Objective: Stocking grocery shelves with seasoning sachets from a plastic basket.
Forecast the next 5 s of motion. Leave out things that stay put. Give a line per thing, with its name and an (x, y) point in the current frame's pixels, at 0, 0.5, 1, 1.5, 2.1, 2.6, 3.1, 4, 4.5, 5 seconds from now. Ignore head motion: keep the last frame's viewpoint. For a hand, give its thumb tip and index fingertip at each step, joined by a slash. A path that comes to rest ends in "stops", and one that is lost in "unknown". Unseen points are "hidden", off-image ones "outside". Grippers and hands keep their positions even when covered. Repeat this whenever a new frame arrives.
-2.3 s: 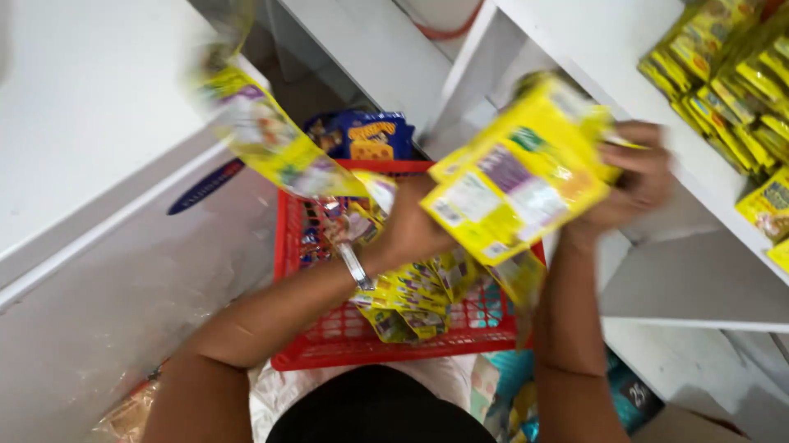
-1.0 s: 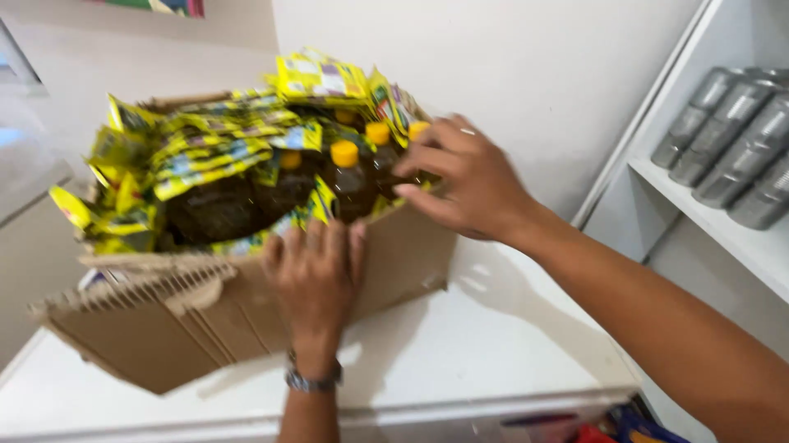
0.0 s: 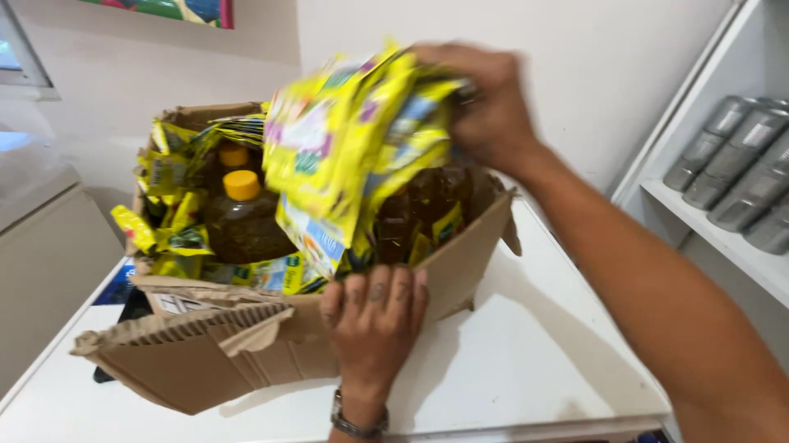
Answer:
bundle of yellow and blue sachets: (265, 273) (265, 273) (265, 273) (289, 269) (386, 138) outside hidden hidden hidden hidden
yellow and blue sachet strip: hidden hidden hidden hidden hidden (294, 283) (294, 283) (273, 274) (487, 144) outside
left hand: (419, 271)/(400, 273) (411, 265)/(394, 269) (435, 365)/(391, 281) (429, 380)/(388, 282) (433, 347)/(390, 273) (393, 352)/(372, 274) (427, 345)/(389, 278) (445, 327)/(403, 271) (403, 309)/(370, 264) unknown

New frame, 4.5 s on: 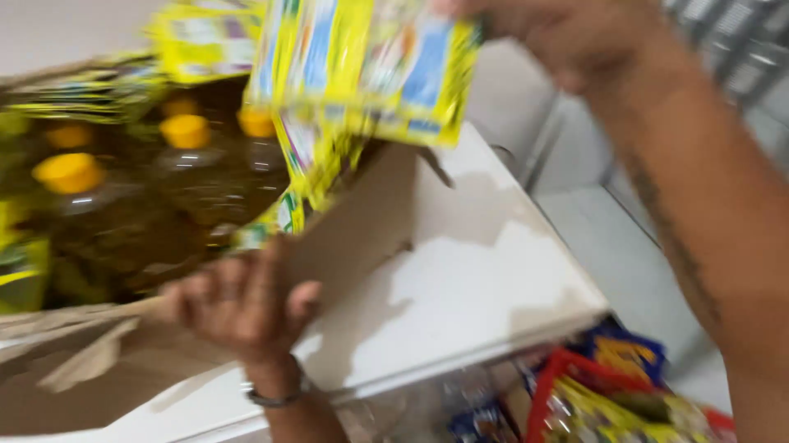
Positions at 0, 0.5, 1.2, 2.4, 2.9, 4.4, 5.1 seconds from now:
red plastic basket: (610, 404) (610, 404) outside (596, 160) outside outside outside
yellow and blue sachet strip: (364, 68) outside outside (629, 131) (583, 57) outside outside
right hand: (420, 94)/(395, 53) outside outside (687, 48)/(666, 34) (603, 11)/outside (291, 109)/(245, 135) (223, 53)/(223, 74)

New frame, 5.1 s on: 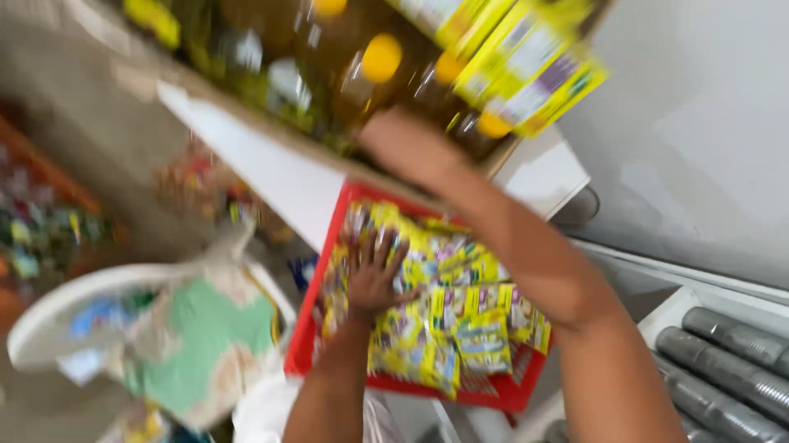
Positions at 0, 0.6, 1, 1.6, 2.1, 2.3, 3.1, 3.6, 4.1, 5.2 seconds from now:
red plastic basket: (425, 299) (449, 276) (457, 296) (457, 316) (465, 315) (466, 302) (470, 294) (470, 302) (473, 292) (468, 270)
small bunch of yellow sachets: hidden (481, 275) (441, 305) hidden hidden hidden hidden hidden hidden hidden
yellow sachet strip with green logos: (277, 98) (277, 98) (277, 98) (335, 144) (318, 188) (314, 177) (398, 289) stops
yellow and green sachet strips: (198, 8) (198, 8) (198, 8) (198, 8) (198, 8) (198, 8) outside outside (197, 5) (536, 176)
left hand: (421, 290)/(405, 242) (431, 278)/(411, 229) (411, 276)/(415, 238) (315, 151)/(329, 133) (295, 172)/(303, 166) (300, 165)/(301, 160) (262, 56)/(261, 2) (250, 68)/outside (211, 72)/(192, 42) unknown
right hand: (369, 146)/(362, 145) (516, 275)/(515, 243) (444, 287)/(494, 248) (439, 289)/(488, 262) (446, 279)/(491, 248) (448, 275)/(491, 241) (451, 259)/(494, 232) (454, 262)/(494, 238) (452, 259)/(492, 232) (460, 243)/(502, 220)

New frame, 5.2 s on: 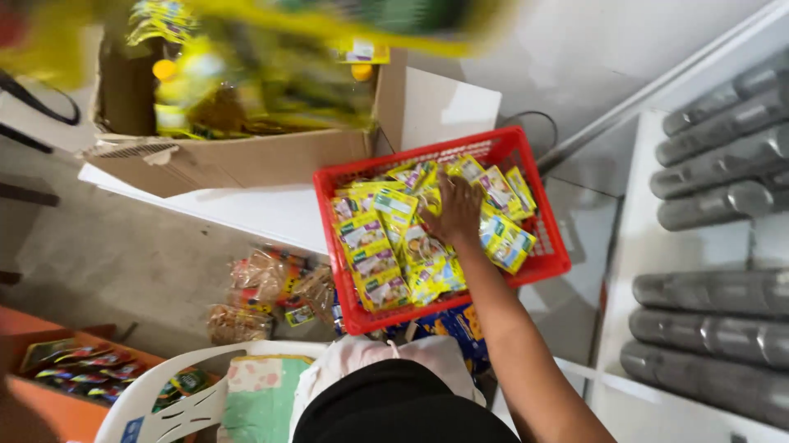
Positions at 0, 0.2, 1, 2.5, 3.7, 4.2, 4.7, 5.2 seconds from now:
red plastic basket: (440, 229) (423, 233) (456, 247) (457, 233) (450, 230) (450, 230) (450, 230) (435, 236)
yellow and green sachet strips: (370, 115) (520, 103) (438, 258) (430, 260) hidden hidden hidden hidden
bunch of narrow yellow and green sachets: hidden hidden hidden (9, 87) (481, 233) (373, 201) stops
right hand: (420, 210)/(442, 172) (472, 188)/(475, 182) (379, 233)/(394, 198) (371, 236)/(378, 194) (533, 206)/(554, 183) (351, 164)/(365, 119) (483, 237)/(484, 223) (489, 167)/(488, 149)

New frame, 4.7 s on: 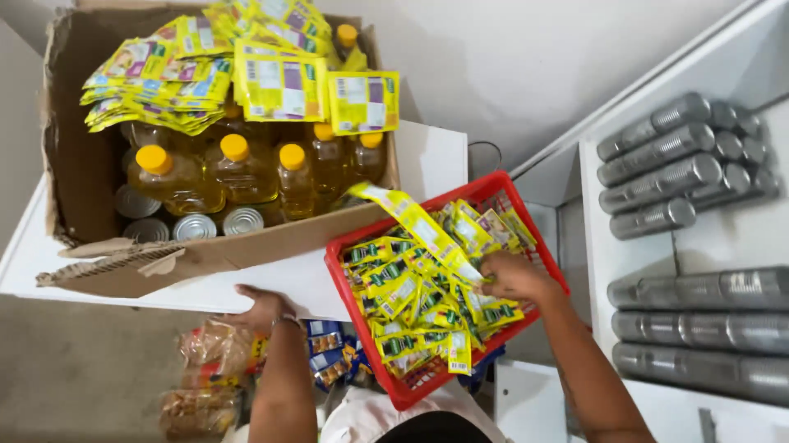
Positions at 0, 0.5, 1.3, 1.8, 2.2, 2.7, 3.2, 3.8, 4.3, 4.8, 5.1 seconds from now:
red plastic basket: (446, 289) (461, 297) (448, 269) (448, 269) (448, 269) (448, 269) (448, 269) (448, 269) (461, 293) (442, 289) (442, 289)
bundle of large yellow and purple sachets: (314, 92) (314, 92) (354, 85) (420, 98) (452, 278) (439, 311) stops
small stack of yellow sachets: hidden (255, 22) (255, 22) (255, 22) (255, 22) (255, 22) (255, 22) (255, 22) (255, 22) (320, 12) (261, 18)
left hand: (238, 282)/(220, 316) (253, 286)/(237, 315) (257, 289)/(238, 319) (255, 305)/(242, 336) (245, 307)/(237, 338) (256, 304)/(244, 332) (258, 301)/(250, 331) (254, 303)/(240, 335) (253, 289)/(238, 321) (262, 284)/(241, 312) (254, 291)/(242, 320)
right hand: (487, 285)/(487, 272) (502, 225)/(498, 206) (345, 96)/(357, 45) (464, 121)/(455, 92) (461, 288)/(463, 273) (385, 141)/(392, 130) (350, 124)/(351, 127) (371, 104)/(378, 105) (496, 193)/(500, 182) (319, 80)/outside (312, 39)/(267, 18)

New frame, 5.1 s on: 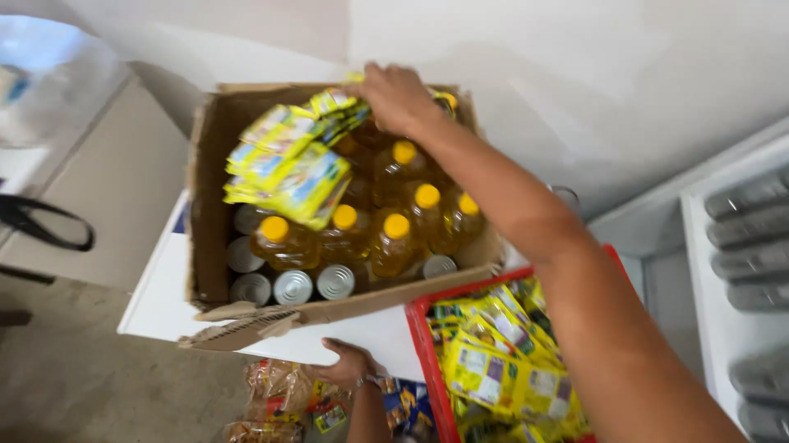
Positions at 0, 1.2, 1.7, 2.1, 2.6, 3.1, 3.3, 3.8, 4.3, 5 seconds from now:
red plastic basket: (524, 363) (524, 363) (524, 363) (524, 363) (524, 363) (524, 363) (524, 363) (560, 420) outside outside
bundle of large yellow and purple sachets: (508, 379) (508, 379) (508, 379) (508, 379) (508, 379) (508, 379) (508, 379) (440, 405) outside hidden
small stack of yellow sachets: (343, 105) hidden (583, 338) (583, 338) (583, 338) hidden hidden hidden hidden hidden
thick stack of yellow and blue sachets: (286, 166) (286, 166) (266, 164) (248, 174) (260, 183) (574, 385) (560, 381) (579, 410) outside outside
left hand: (322, 336)/(310, 362) (311, 333)/(293, 359) (300, 326)/(284, 352) (302, 325)/(285, 349) (306, 322)/(291, 347) (289, 383)/(277, 409) (296, 414)/(283, 431) (363, 375)/(360, 364) unknown
right hand: (383, 108)/(343, 93) (324, 209)/(317, 128) (248, 127)/(271, 79) (227, 164)/(238, 94) (241, 181)/(244, 100) (524, 368)/(497, 254) (529, 358)/(538, 299) (619, 365)/(630, 363) outside outside

